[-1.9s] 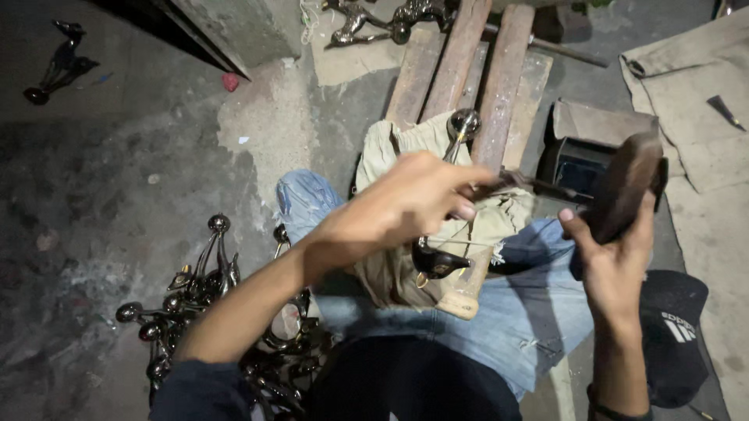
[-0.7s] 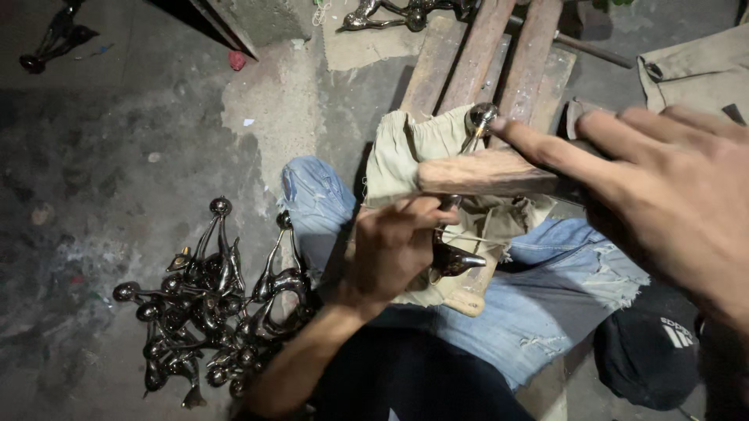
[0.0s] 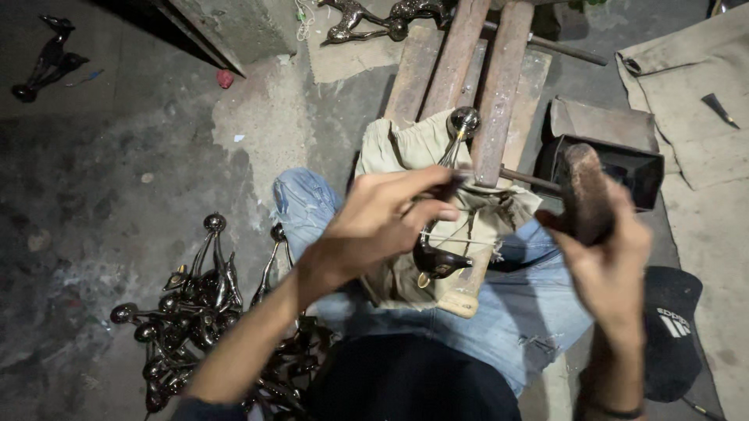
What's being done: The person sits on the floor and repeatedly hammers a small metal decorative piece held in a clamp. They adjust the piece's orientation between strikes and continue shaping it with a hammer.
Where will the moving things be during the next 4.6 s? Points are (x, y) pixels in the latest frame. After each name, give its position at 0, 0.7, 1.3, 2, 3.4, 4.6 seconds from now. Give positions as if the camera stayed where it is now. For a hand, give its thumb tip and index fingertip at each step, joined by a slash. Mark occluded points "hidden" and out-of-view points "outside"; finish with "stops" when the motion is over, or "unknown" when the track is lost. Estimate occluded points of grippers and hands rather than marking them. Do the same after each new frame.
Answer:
wooden striking block: (585, 196) (572, 211) (591, 234) (500, 200) (586, 250) (551, 186)
metal chisel with red band: (445, 191) (496, 200) (452, 186) (425, 295) (432, 195) (474, 202)
left hand: (447, 201)/(457, 187) (461, 198)/(501, 174) (436, 197)/(465, 182) (420, 303)/(429, 279) (434, 218)/(442, 183) (455, 218)/(471, 194)
right hand: (549, 226)/(583, 175) (530, 233)/(559, 200) (541, 236)/(571, 216) (452, 219)/(467, 217) (552, 244)/(577, 240) (583, 205)/(580, 155)

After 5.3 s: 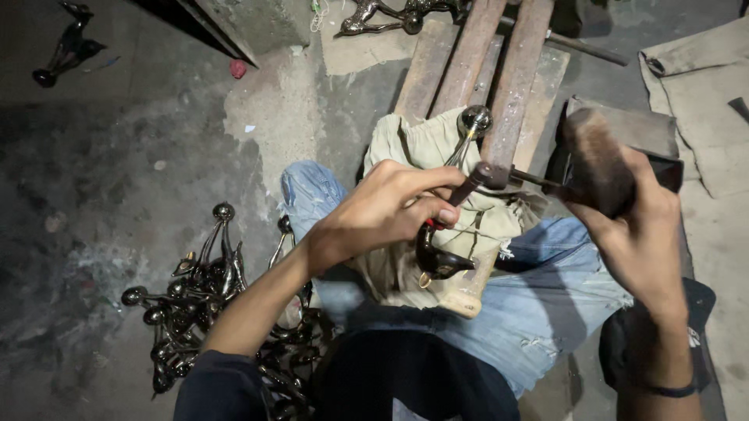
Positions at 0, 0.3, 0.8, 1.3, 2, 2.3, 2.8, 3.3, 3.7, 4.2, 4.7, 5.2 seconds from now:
wooden striking block: (597, 164) (668, 112) (602, 64) (600, 114) (614, 208) (652, 199) (601, 241) (706, 108) (488, 152) (562, 260) (520, 292) (468, 332)
metal chisel with red band: (462, 193) (468, 189) (449, 192) (436, 203) (488, 205) (494, 204) (452, 189) (442, 189) (441, 195) (350, 189) (363, 263) (317, 228)
shiny metal deer figurine: (433, 232) (433, 232) (433, 232) (433, 232) (433, 232) (433, 232) (433, 232) (433, 232) (433, 232) (433, 232) (423, 227) (393, 199)
left hand: (443, 205)/(467, 191) (451, 203)/(467, 182) (443, 215)/(449, 196) (431, 220)/(429, 214) (465, 209)/(501, 176) (481, 215)/(504, 181) (458, 211)/(469, 189) (421, 204)/(425, 201) (435, 215)/(426, 210) (360, 200)/(363, 190) (404, 285)/(392, 246) (346, 225)/(332, 207)
right hand: (567, 200)/(592, 147) (583, 173)/(618, 120) (556, 132)/(573, 47) (543, 174)/(555, 82) (558, 226)/(582, 200) (576, 214)/(613, 191) (559, 246)/(587, 227) (585, 162)/(626, 123) (533, 182)/(506, 120) (549, 281)/(583, 260) (418, 273)/(428, 238) (411, 265)/(425, 244)

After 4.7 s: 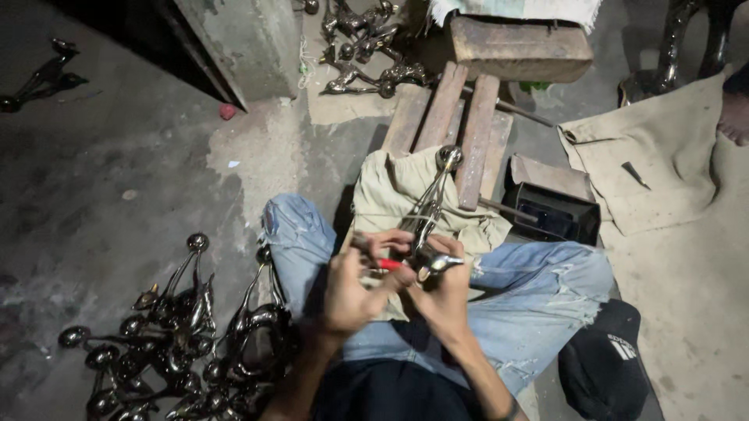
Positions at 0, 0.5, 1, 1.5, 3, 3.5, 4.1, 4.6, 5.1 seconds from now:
wooden striking block: (489, 311) (453, 344) stops
metal chisel with red band: (372, 257) (323, 233) (343, 245) (357, 248) (400, 237) (399, 234) (364, 219) (355, 203) (343, 192)
shiny metal deer figurine: (421, 228) (393, 209) (424, 226) (422, 228) (424, 220) (425, 218) (423, 216) (430, 214) (429, 212)
thin white string: (412, 218) (412, 218) (412, 218) (412, 218) (416, 234) (416, 230) (425, 223) stops
left hand: (410, 274)/(397, 243) (351, 230)/(338, 216) (380, 247)/(357, 252) (384, 261)/(359, 255) (411, 240)/(416, 211) (416, 242)/(406, 216) (404, 229)/(386, 204) (379, 201)/(365, 209) (367, 187)/(354, 197)
right hand: (411, 278)/(421, 244) (404, 272)/(415, 254) (465, 268)/(469, 254) (433, 253)/(439, 241) (430, 260)/(422, 239) (418, 235)/(425, 212) (424, 249)/(430, 193) (430, 245)/(435, 195) (436, 247)/(459, 196)

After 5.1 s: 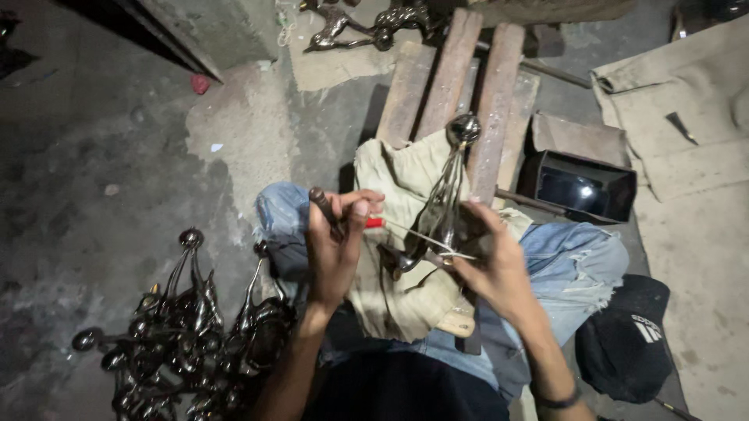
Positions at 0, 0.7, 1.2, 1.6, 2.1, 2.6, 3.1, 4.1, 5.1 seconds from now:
wooden striking block: (469, 337) (473, 333) (624, 240) (641, 144) (587, 170) (576, 175) (616, 137) (512, 75) (529, 139)
metal chisel with red band: (330, 210) (417, 190) (483, 177) (489, 178) (498, 185) (496, 189) (488, 186) (450, 176) (468, 178)
left hand: (358, 203)/(344, 213) (430, 220)/(435, 189) (479, 198)/(487, 148) (482, 198)/(496, 154) (485, 204)/(507, 180) (482, 209)/(507, 178) (479, 204)/(496, 163) (448, 202)/(457, 185) (463, 197)/(475, 172)
right hand: (445, 258)/(471, 200) (469, 302)/(480, 263) (591, 249)/(623, 234) (591, 163)/(635, 126) (550, 207)/(573, 173) (551, 214)/(568, 160) (566, 208)/(566, 155) (538, 127)/(529, 63) (555, 168)/(537, 105)

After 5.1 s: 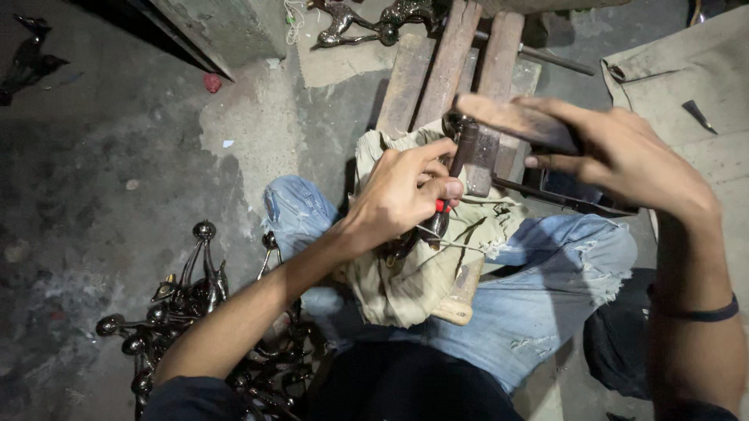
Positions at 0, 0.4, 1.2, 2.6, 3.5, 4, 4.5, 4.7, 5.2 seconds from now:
wooden striking block: (517, 124) (521, 128) (578, 95) (555, 233) (459, 247) (437, 233) (543, 229) (603, 239) (602, 192)
metal chisel with red band: (458, 164) (468, 166) (472, 171) (501, 228) (377, 247) (395, 256) (389, 226) (387, 179) (481, 157)
shiny metal deer figurine: (431, 225) (431, 225) (431, 225) (431, 225) (418, 212) (430, 208) (437, 213) stops
left hand: (453, 182)/(465, 158) (457, 187)/(471, 157) (463, 188)/(475, 150) (476, 235)/(513, 225) (372, 259)/(380, 230) (408, 286)/(414, 264) (388, 244)/(394, 237) (405, 208)/(404, 189) (488, 186)/(484, 155)
right hand: (546, 153)/(525, 90) (541, 173)/(523, 105) (567, 157)/(583, 97) (524, 248)/(555, 220) (433, 264)/(453, 228) (462, 255)/(452, 200) (499, 233)/(522, 217) (560, 232)/(586, 229) (567, 198)/(581, 190)

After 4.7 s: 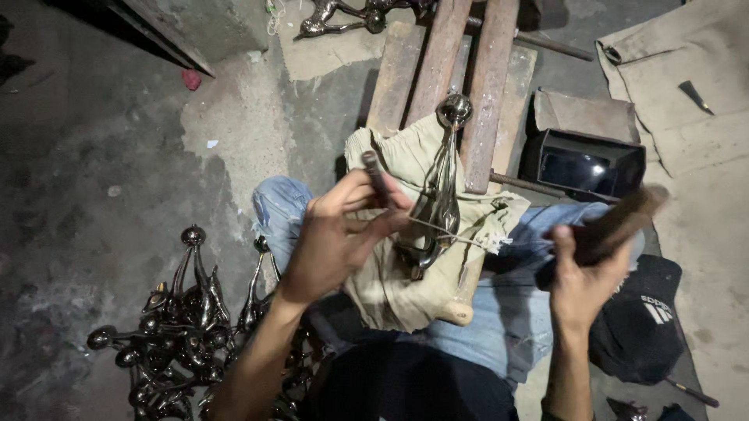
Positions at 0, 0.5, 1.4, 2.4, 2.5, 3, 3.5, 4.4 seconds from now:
wooden striking block: (606, 234) (604, 185) (619, 103) (572, 229) (571, 233) (610, 257) (619, 220) (580, 159)
metal chisel with red band: (382, 185) (481, 157) (505, 166) (517, 213) (520, 212) (522, 229) (520, 198) (460, 152)
left hand: (402, 216)/(400, 194) (490, 189)/(483, 153) (482, 188)/(500, 148) (487, 228)/(525, 199) (493, 226)/(529, 197) (496, 242)/(512, 241) (499, 214)/(537, 185) (479, 179)/(473, 154)
right hand: (561, 227)/(588, 223) (569, 193)/(583, 183) (575, 154)/(608, 108) (536, 248)/(581, 207) (534, 250)/(578, 220) (565, 257)/(622, 243) (564, 226)/(625, 186) (541, 180)/(560, 142)

